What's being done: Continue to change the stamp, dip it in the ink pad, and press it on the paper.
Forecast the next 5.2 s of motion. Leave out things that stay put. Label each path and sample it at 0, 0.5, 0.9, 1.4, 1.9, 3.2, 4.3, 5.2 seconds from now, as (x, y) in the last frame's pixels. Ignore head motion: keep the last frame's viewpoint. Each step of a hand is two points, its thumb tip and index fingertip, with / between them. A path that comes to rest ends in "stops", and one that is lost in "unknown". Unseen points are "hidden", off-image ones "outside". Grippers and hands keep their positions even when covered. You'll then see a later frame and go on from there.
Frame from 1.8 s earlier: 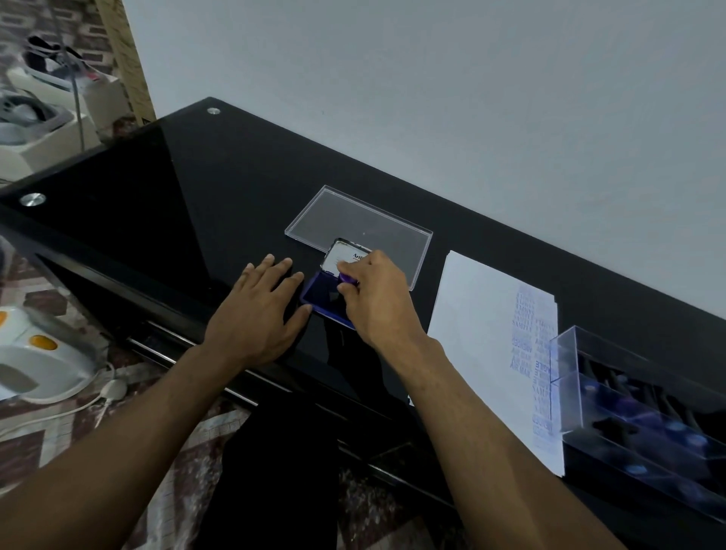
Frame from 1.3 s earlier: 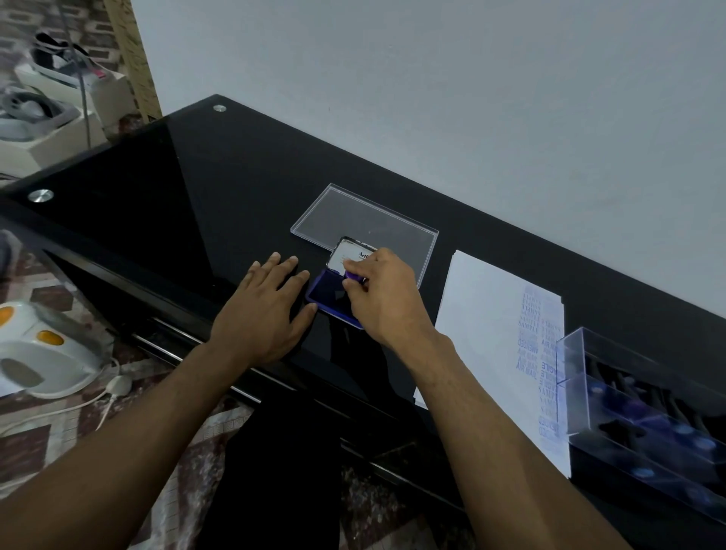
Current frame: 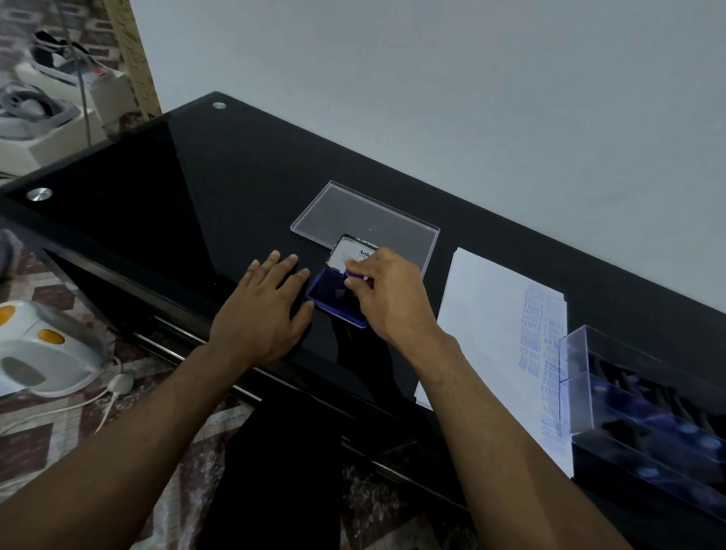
black rubber stamp with purple knob: (353, 281) (353, 282) (353, 280) (421, 292) (541, 351) (553, 368) stops
left hand: (312, 300)/(301, 271) (312, 300)/(301, 270) (311, 301)/(301, 270) (378, 308)/(367, 266) (482, 350)/(474, 307) (504, 366)/(490, 329) stops
right hand: (354, 272)/(349, 264) (351, 276)/(348, 265) (354, 276)/(350, 264) (422, 294)/(420, 271) (544, 349)/(547, 331) (555, 364)/(556, 347) (549, 366)/(552, 348) (549, 366)/(553, 349)

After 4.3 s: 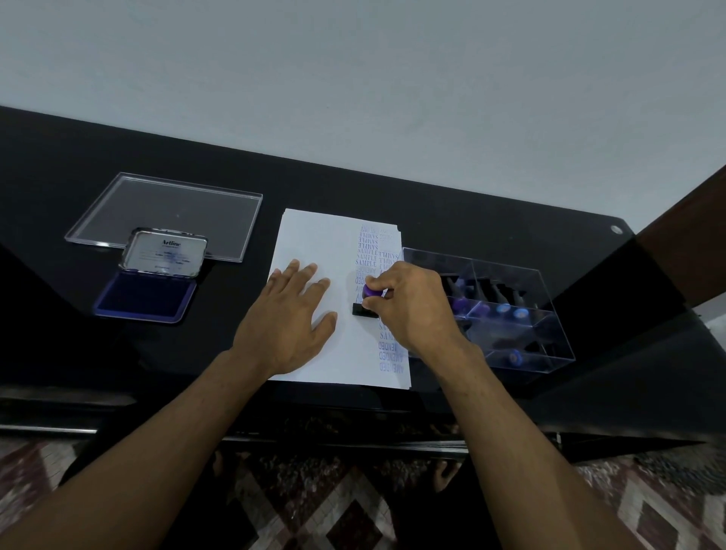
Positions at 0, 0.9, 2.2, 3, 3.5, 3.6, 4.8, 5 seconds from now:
black rubber stamp with purple knob: (369, 299) (370, 299) (395, 288) (395, 285) (300, 276) (272, 274) (129, 279) (126, 279)
left hand: (333, 311)/(323, 280) (333, 310)/(323, 280) (332, 311)/(324, 279) (334, 311)/(325, 277) (258, 311)/(245, 266) (227, 311)/(211, 268) (97, 318)/(86, 284) (98, 318)/(86, 284)
right hand: (366, 297)/(370, 278) (366, 296)/(371, 279) (412, 277)/(412, 265) (414, 276)/(413, 261) (313, 269)/(317, 247) (283, 268)/(288, 244) (124, 277)/(124, 256) (123, 274)/(122, 261)

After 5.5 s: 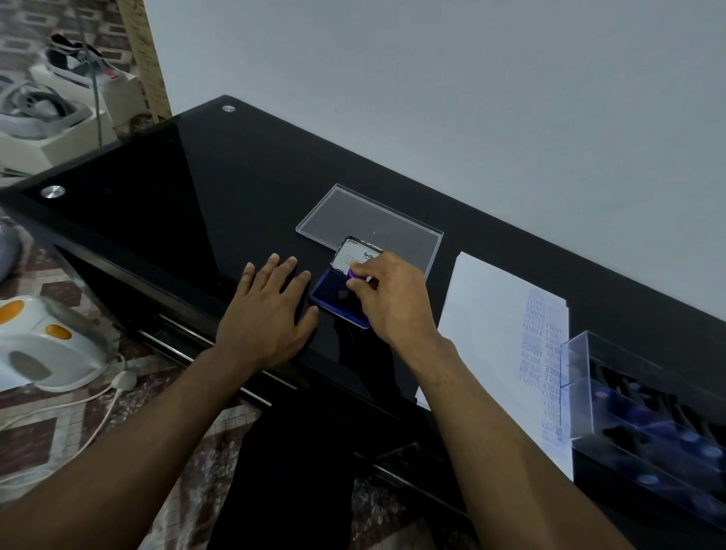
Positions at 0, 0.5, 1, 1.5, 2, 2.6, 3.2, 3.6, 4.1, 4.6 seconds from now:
black rubber stamp with purple knob: (355, 282) (356, 283) (357, 283) (356, 283) (412, 296) (585, 378) (571, 385) (553, 383) stops
left hand: (317, 304)/(305, 271) (316, 304)/(304, 271) (316, 304)/(304, 271) (317, 304)/(305, 271) (361, 313)/(348, 272) (509, 375)/(495, 326) (510, 372)/(496, 327) (505, 376)/(489, 333) stops
right hand: (354, 276)/(354, 267) (354, 278)/(354, 265) (353, 278)/(354, 267) (352, 279)/(356, 264) (413, 293)/(415, 272) (590, 376)/(595, 355) (581, 379)/(583, 359) (560, 376)/(559, 360) (556, 376)/(557, 359) (551, 375)/(551, 358)

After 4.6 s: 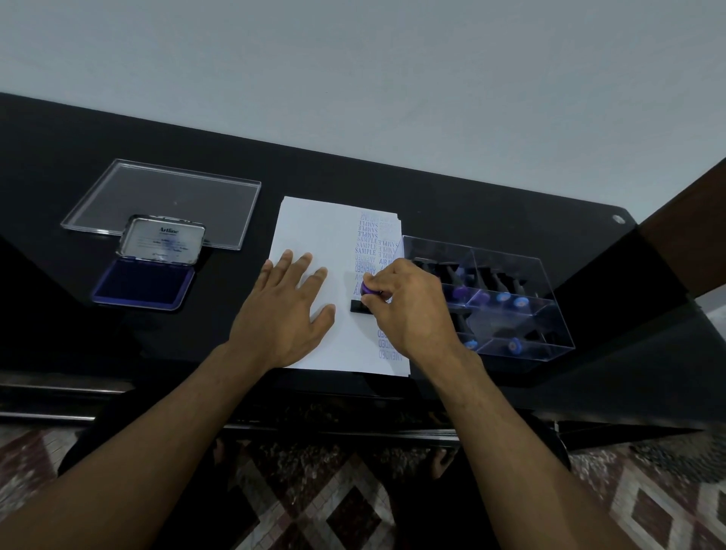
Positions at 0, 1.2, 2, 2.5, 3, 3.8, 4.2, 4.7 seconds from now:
black rubber stamp with purple knob: (366, 297) (366, 297) (397, 278) (402, 278) (401, 278) (329, 266) (206, 262) (121, 252)
left hand: (332, 302)/(320, 267) (331, 303)/(320, 267) (331, 303)/(321, 267) (331, 304)/(321, 267) (332, 302)/(321, 266) (252, 298)/(238, 253) (131, 304)/(114, 264) (76, 303)/(51, 265)
right hand: (365, 288)/(365, 272) (366, 290)/(366, 280) (407, 267)/(415, 251) (418, 270)/(422, 256) (419, 269)/(423, 255) (345, 257)/(348, 239) (206, 256)/(208, 228) (115, 250)/(112, 223)

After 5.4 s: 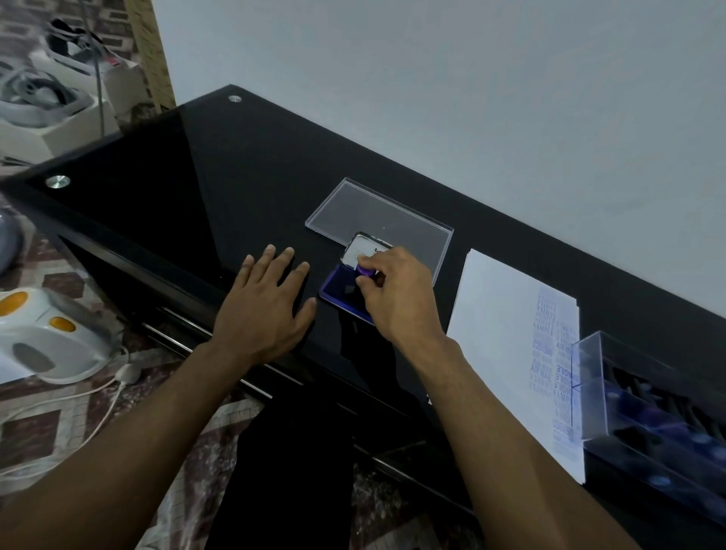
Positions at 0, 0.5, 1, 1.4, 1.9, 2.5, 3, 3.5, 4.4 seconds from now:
black rubber stamp with purple knob: (363, 278) (363, 278) (363, 278) (364, 279) (364, 280) (424, 288) (560, 365) (598, 398) (565, 393)
left hand: (313, 297)/(302, 263) (315, 297)/(302, 262) (315, 297)/(302, 262) (314, 297)/(301, 263) (315, 297)/(302, 261) (365, 300)/(353, 260) (489, 354)/(479, 311) (533, 382)/(518, 334) (520, 380)/(503, 337)
right hand: (362, 274)/(361, 257) (363, 274)/(363, 255) (361, 274)/(362, 256) (361, 278)/(363, 257) (361, 278)/(363, 258) (424, 290)/(429, 266) (565, 363)/(569, 342) (605, 395)/(610, 374) (571, 387)/(572, 368)

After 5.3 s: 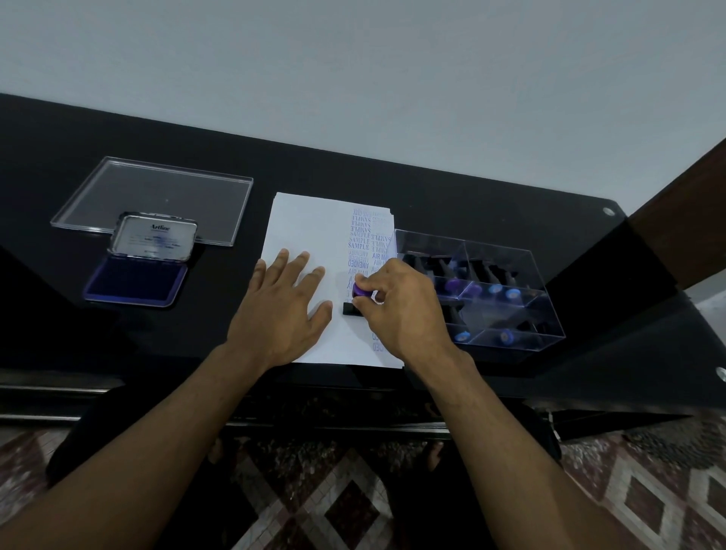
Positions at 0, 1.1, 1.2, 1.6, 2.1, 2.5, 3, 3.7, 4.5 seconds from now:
black rubber stamp with purple knob: (360, 298) (360, 298) (360, 298) (359, 298) (359, 299) (360, 299) (382, 281) (399, 286) (453, 298)
left hand: (329, 300)/(318, 267) (327, 300)/(317, 267) (328, 301)/(317, 267) (329, 300)/(317, 267) (329, 301)/(317, 268) (328, 300)/(317, 268) (327, 300)/(317, 265) (327, 300)/(318, 265) (375, 304)/(367, 269)
right hand: (356, 292)/(357, 277) (356, 292)/(357, 278) (358, 292)/(357, 279) (359, 291)/(357, 281) (360, 290)/(360, 286) (361, 289)/(359, 284) (389, 276)/(395, 259) (413, 274)/(413, 259) (442, 300)/(444, 292)

